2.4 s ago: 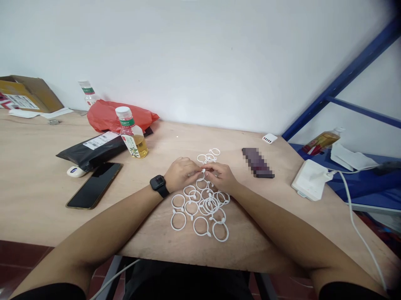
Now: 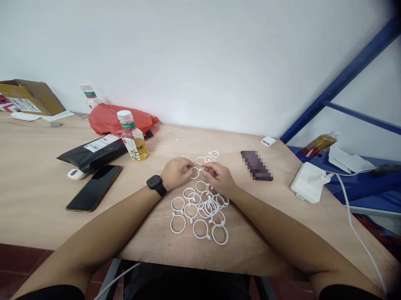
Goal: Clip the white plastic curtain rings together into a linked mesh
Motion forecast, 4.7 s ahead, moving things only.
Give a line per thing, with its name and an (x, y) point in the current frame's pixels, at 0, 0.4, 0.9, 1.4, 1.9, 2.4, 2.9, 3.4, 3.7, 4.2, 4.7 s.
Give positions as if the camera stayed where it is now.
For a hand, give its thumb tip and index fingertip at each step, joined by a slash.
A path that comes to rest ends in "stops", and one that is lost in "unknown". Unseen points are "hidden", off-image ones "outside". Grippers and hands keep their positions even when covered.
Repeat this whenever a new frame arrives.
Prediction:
white plastic curtain ring: (195, 172) (199, 174) (199, 175) (200, 175) (203, 174) (205, 175) (194, 165) (191, 166) (191, 165) hidden hidden
white plastic curtain ring: (200, 186) (200, 186) (200, 186) (200, 186) (200, 186) (200, 186) (200, 186) (199, 184) (199, 183) (199, 178) (197, 176)
left hand: (191, 168)/(192, 168) (198, 171)/(197, 171) (199, 171)/(198, 172) (199, 172)/(198, 172) (202, 175)/(201, 174) (203, 177)/(204, 176) (190, 163)/(190, 162) (195, 168)/(193, 167) (202, 186)/(201, 184) (199, 177)/(197, 177) (201, 181)/(198, 173)
right hand: (204, 172)/(201, 167) (206, 172)/(202, 171) (205, 173)/(202, 174) (205, 173)/(203, 175) (208, 173)/(204, 174) (212, 174)/(206, 176) (209, 172)/(204, 172) (205, 180)/(204, 180) (204, 181)/(204, 183) (208, 179)/(199, 177) (206, 175)/(201, 173)

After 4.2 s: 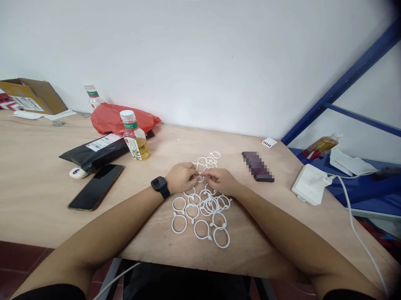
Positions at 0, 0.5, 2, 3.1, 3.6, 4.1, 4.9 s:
right hand: (210, 179)/(200, 177) (207, 176)/(202, 173) (205, 177)/(202, 176) (205, 181)/(204, 182) (206, 180)/(204, 181) (205, 181)/(204, 184) (206, 182)/(209, 187)

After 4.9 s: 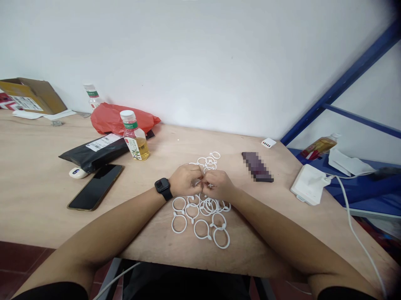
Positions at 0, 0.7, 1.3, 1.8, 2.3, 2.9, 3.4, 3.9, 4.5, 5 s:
white plastic curtain ring: (202, 182) (202, 183) (203, 178) (207, 170) hidden hidden hidden hidden hidden hidden
white plastic curtain ring: (189, 192) (189, 192) (189, 192) (192, 189) (194, 186) (198, 179) (203, 174) (204, 176) (214, 176) (212, 163)
left hand: (200, 183)/(200, 183) (200, 183)/(200, 183) (200, 176)/(199, 175) (198, 186)/(203, 186) (193, 184)/(197, 186) (195, 175)/(197, 175) (202, 175)/(202, 172) (202, 176)/(202, 174) (206, 191)/(204, 190) (204, 193)/(202, 192)
right hand: (206, 182)/(208, 187) (206, 183)/(208, 187) (207, 176)/(204, 177) (213, 164)/(209, 160) (210, 168)/(207, 167) (208, 172)/(203, 172) (207, 175)/(203, 175) (207, 176)/(203, 176) (217, 173)/(212, 176) (212, 166)/(209, 157)

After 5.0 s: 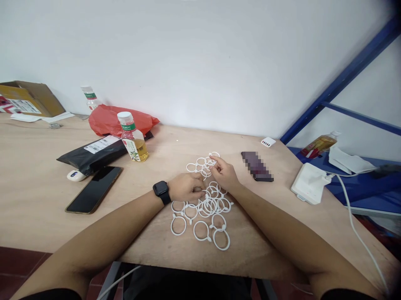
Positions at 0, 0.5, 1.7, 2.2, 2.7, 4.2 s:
white plastic curtain ring: hidden hidden (196, 188) (199, 179) (199, 180) (208, 178)
left hand: (204, 194)/(202, 193) (201, 184)/(199, 185) (198, 186)/(196, 187) (197, 175)/(196, 175) (196, 172)/(196, 177) (206, 182)/(207, 179)
right hand: (211, 166)/(209, 157) (205, 178)/(201, 174) (211, 170)/(205, 167) (211, 169)/(206, 168) (203, 183)/(197, 179) (213, 177)/(210, 181)

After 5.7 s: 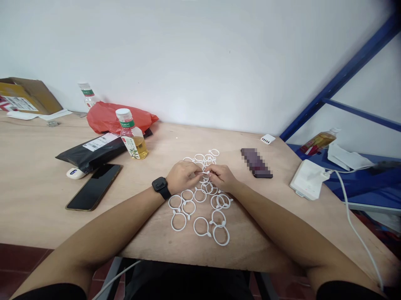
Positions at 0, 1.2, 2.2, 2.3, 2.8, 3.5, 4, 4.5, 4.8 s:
white plastic curtain ring: (204, 173) (205, 172) (207, 175) (206, 172) (205, 173) (194, 161) hidden hidden hidden
white plastic curtain ring: hidden hidden hidden (206, 187) (206, 187) (206, 187) (204, 181) stops
left hand: (203, 175)/(202, 173) (201, 174)/(200, 174) (203, 177)/(201, 177) (202, 175)/(200, 176) (202, 174)/(200, 176) (195, 167)/(193, 168) (201, 176)/(202, 176) (200, 174)/(200, 179) (199, 174)/(199, 178)

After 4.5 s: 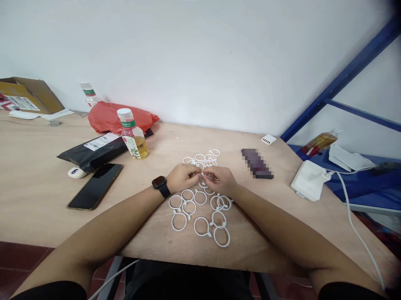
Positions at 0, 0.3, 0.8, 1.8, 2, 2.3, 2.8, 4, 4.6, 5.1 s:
white plastic curtain ring: (203, 179) (203, 179) (203, 177) (209, 159) (209, 159) hidden hidden hidden hidden hidden
white plastic curtain ring: hidden hidden hidden (209, 189) (209, 189) (208, 178) (204, 174) (203, 176) (208, 176) (208, 172)
left hand: (200, 175)/(200, 179) (200, 174)/(200, 178) (196, 177)/(198, 179) (202, 176)/(204, 176) (204, 186)/(205, 185) (203, 178)/(204, 177) (200, 171)/(206, 167) (195, 172)/(204, 175) (201, 179)/(207, 178) (200, 179)/(206, 178)
right hand: (204, 177)/(202, 174) (204, 176)/(200, 173) (202, 178)/(198, 173) (212, 163)/(210, 160) (211, 162)/(211, 158) (209, 166)/(207, 165) (205, 173)/(205, 174) (202, 177)/(204, 180) (213, 177)/(208, 176) (216, 186)/(214, 187)

